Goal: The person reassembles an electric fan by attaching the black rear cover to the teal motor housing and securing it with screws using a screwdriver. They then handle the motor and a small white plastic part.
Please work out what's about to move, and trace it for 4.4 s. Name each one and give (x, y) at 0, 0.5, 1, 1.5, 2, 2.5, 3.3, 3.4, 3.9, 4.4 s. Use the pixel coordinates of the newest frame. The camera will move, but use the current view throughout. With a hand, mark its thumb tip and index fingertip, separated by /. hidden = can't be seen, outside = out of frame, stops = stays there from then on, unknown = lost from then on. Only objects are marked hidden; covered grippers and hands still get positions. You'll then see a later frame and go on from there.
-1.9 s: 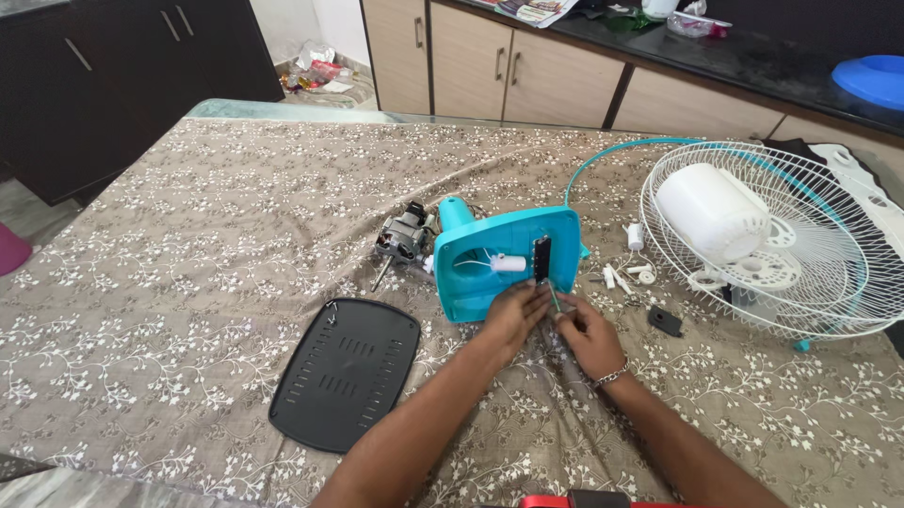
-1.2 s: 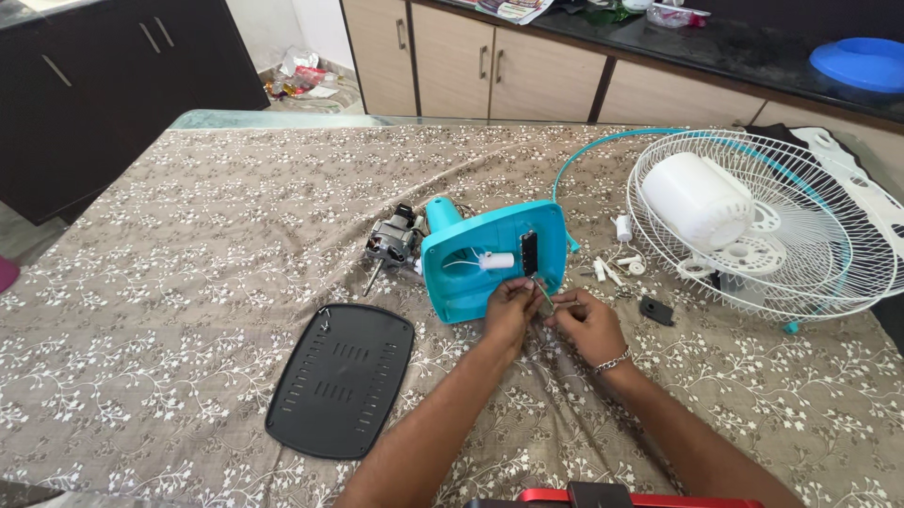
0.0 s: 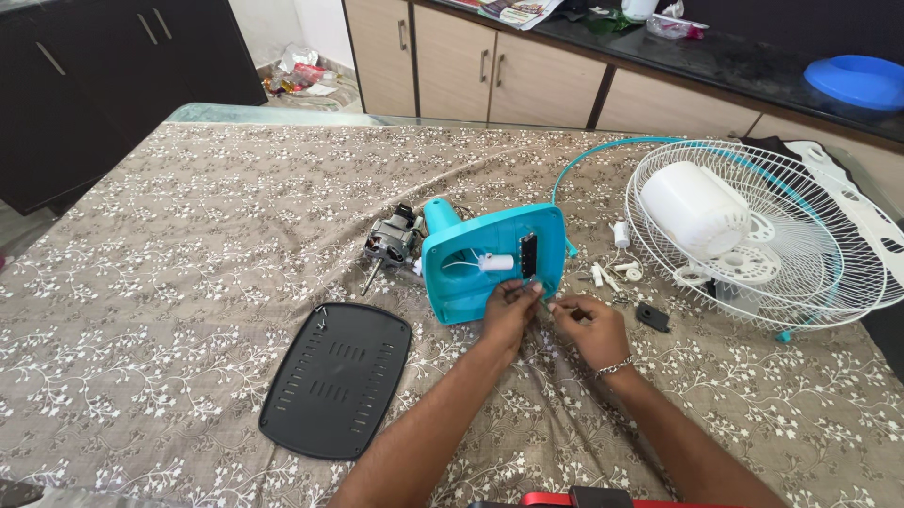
left hand: (536, 287)/(523, 281) (529, 274)/(511, 291) (562, 222)/(530, 202) (543, 225)/(510, 223) stops
right hand: (554, 310)/(555, 303) (554, 322)/(553, 303) (556, 327)/(557, 310) (555, 326)/(558, 316) (555, 328)/(555, 314) (554, 316)/(558, 304) (550, 314)/(557, 314) (548, 306)/(552, 310) (536, 304)/(541, 301) (544, 308)/(545, 303)

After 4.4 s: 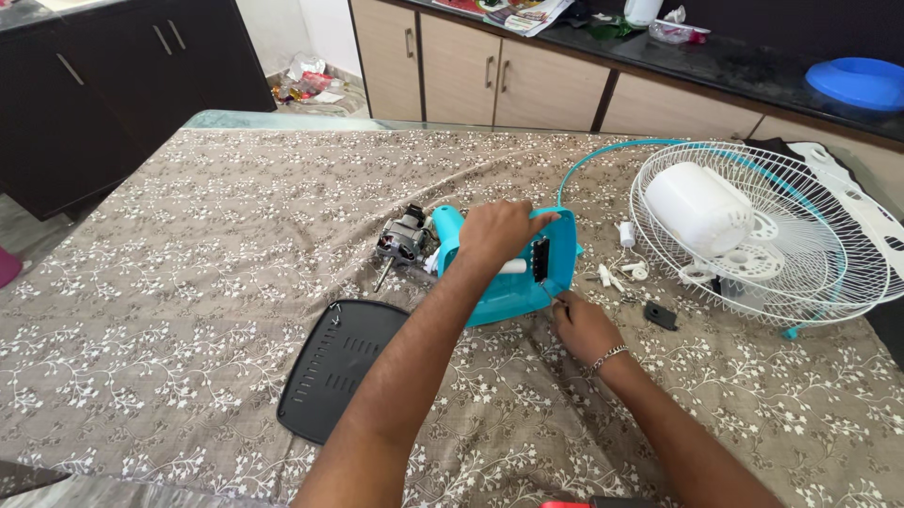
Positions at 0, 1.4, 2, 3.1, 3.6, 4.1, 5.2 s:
black vented cover: (332, 364) (332, 364) (332, 364) (332, 364) (332, 364) (332, 364) (349, 377)
green-handled screwdriver: (555, 299) (558, 297) (555, 294) (550, 291) (595, 304) (626, 334) hidden
left hand: (556, 218)/(522, 222) (555, 216)/(520, 220) (555, 217)/(520, 222) (552, 217)/(518, 221) (550, 215)/(528, 211) (365, 263)/(344, 249) (302, 329)/(297, 329)
right hand: (556, 304)/(557, 299) (557, 304)/(560, 303) (558, 301)/(559, 301) (551, 293)/(550, 298) (591, 310)/(590, 298) (618, 336)/(633, 318) (533, 311)/(558, 270)

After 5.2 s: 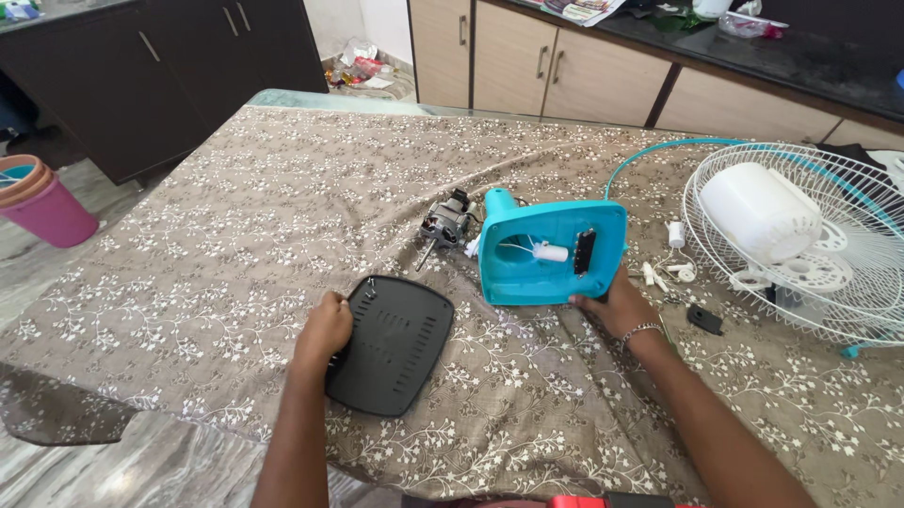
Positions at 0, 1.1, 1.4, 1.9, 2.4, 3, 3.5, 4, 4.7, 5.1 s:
black vented cover: (388, 346) (557, 372) (555, 367) stops
bunch of small screws: (370, 288) (600, 323) (596, 320) (591, 318) (596, 309) (625, 302) (638, 315) (641, 309) (648, 309) (652, 309)
left hand: (344, 300)/(339, 300) (565, 310)/(557, 304) (559, 308)/(556, 299) (582, 328)/(578, 314) (593, 312)/(583, 305) (620, 301)/(615, 284) (579, 330)/(569, 298) (564, 321)/(565, 295) (597, 296)/(589, 274) (580, 309)/(570, 298)
right hand: (570, 301)/(599, 262) (608, 302)/(599, 300) (600, 334)/(602, 303) (598, 331)/(606, 325) (615, 297)/(609, 303) (634, 282)/(626, 289) (661, 272)/(641, 288) (665, 274)/(638, 274) (637, 276)/(639, 285) (671, 271)/(665, 290)

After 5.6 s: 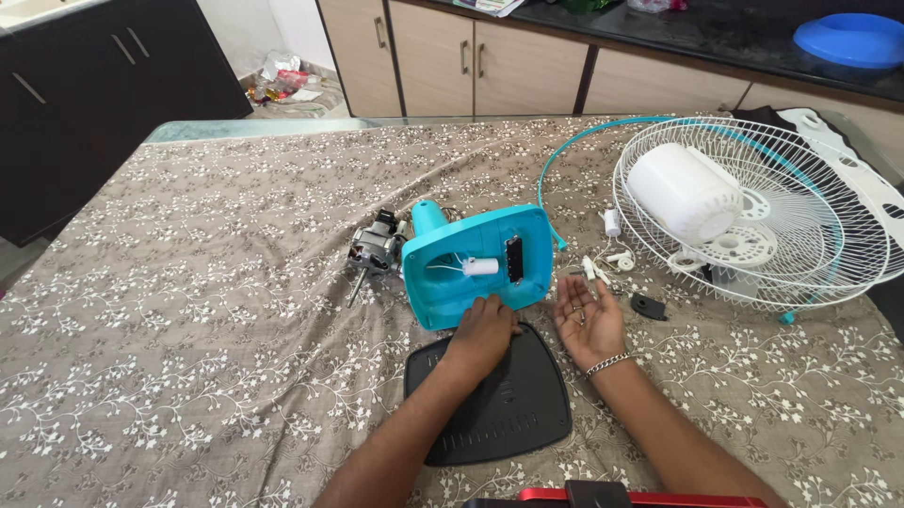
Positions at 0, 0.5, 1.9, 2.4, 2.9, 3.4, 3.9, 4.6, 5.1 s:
teal fan housing: (476, 265) (476, 265) (476, 265) (476, 265) (476, 265) (476, 265) (476, 265) (476, 265) (435, 251)
black vented cover: (497, 398) (497, 398) (497, 398) (488, 402) (499, 348) (495, 312) (480, 289) stops
left hand: (519, 333)/(507, 322) (572, 323)/(572, 308) (415, 341)/(390, 341) (418, 390)/(399, 353) (412, 364)/(419, 349) (389, 313)/(372, 275) (408, 302)/(399, 287) (402, 299)/(394, 286) (413, 300)/(395, 262)
right hand: (600, 281)/(578, 283) (584, 299)/(563, 301) (561, 318)/(570, 313) (534, 381)/(550, 349) (606, 314)/(576, 330) (579, 289)/(572, 260) (544, 269)/(560, 251) (551, 267)/(558, 253) (547, 267)/(556, 264)

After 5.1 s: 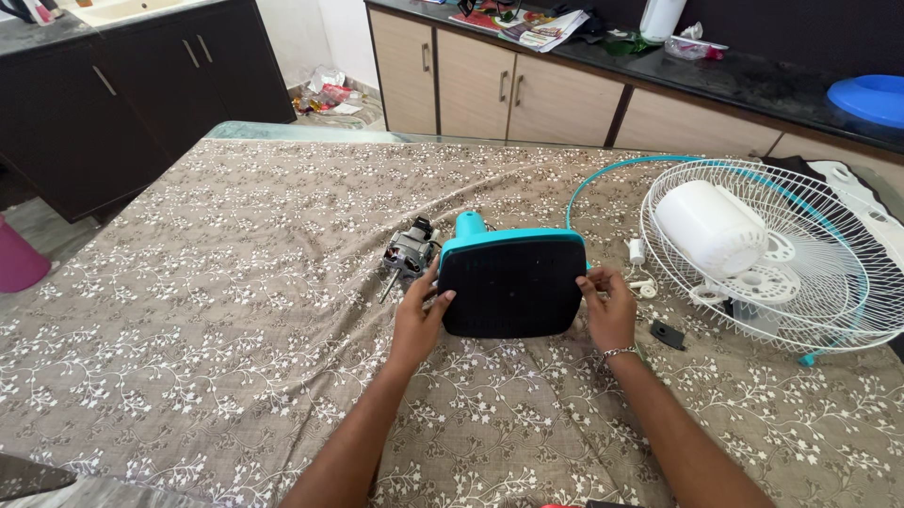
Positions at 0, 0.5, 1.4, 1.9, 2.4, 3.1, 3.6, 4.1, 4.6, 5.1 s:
teal fan housing: (500, 236) (498, 233) (505, 238) (506, 239) (506, 238) (506, 238) (503, 241) (504, 241) (474, 238) (474, 238)
black vented cover: (511, 288) (511, 283) (518, 291) (515, 290) (517, 288) (516, 288) (511, 292) (512, 290) (521, 303) (526, 302)
left hand: (452, 294)/(438, 257) (450, 288)/(440, 252) (463, 271)/(447, 259) (454, 268)/(450, 260) (464, 257)/(455, 259) (463, 338)/(457, 286) (453, 259)/(446, 232) (477, 245)/(462, 245) (583, 280)/(556, 237) (582, 280)/(560, 239)
right hand: (579, 278)/(588, 276) (578, 269)/(585, 261) (579, 265)/(577, 287) (589, 256)/(579, 259) (573, 259)/(576, 258) (563, 333)/(572, 298) (561, 335)/(567, 291) (561, 335)/(564, 287) (563, 329)/(564, 297) (613, 331)/(614, 324)

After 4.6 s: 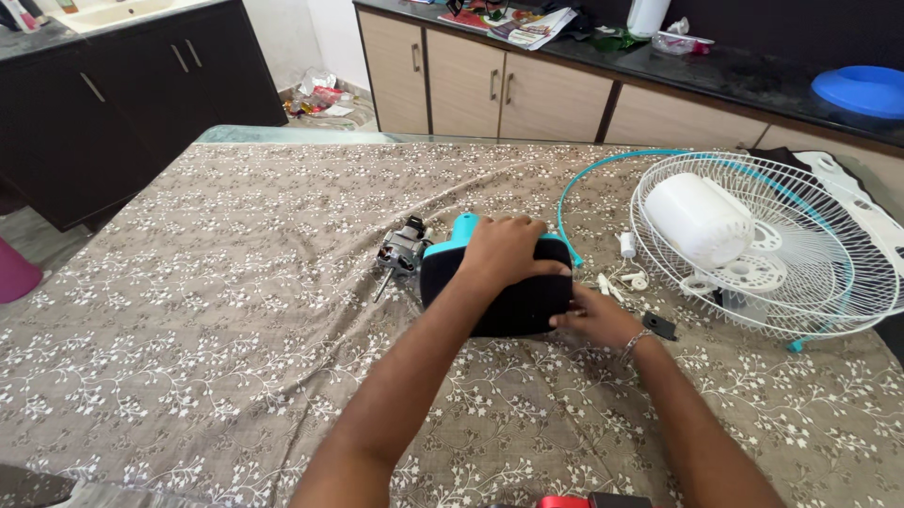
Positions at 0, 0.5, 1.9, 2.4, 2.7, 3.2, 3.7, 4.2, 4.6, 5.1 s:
green-handled screwdriver: (620, 345) (620, 345) (620, 345) (620, 345) (620, 345) (651, 367) (615, 220) (618, 231) (588, 254) (587, 254)
small metal screw: hidden (596, 312) (559, 254) (561, 244) (559, 245) hidden hidden hidden hidden hidden
left hand: (567, 274)/(540, 232) (567, 274)/(544, 234) (554, 260)/(546, 227) (562, 258)/(565, 227) (568, 264)/(558, 235) (562, 254)/(564, 248) (562, 258)/(567, 251) (560, 253)/(561, 242) stops
right hand: (551, 323)/(551, 292) (600, 324)/(601, 317) (566, 255)/(565, 251) (564, 248)/(578, 251) (599, 256)/(604, 275) (636, 360)/(641, 360) (625, 242)/(626, 228) (624, 238)/(627, 229) (574, 270)/(602, 263) (568, 273)/(593, 263)

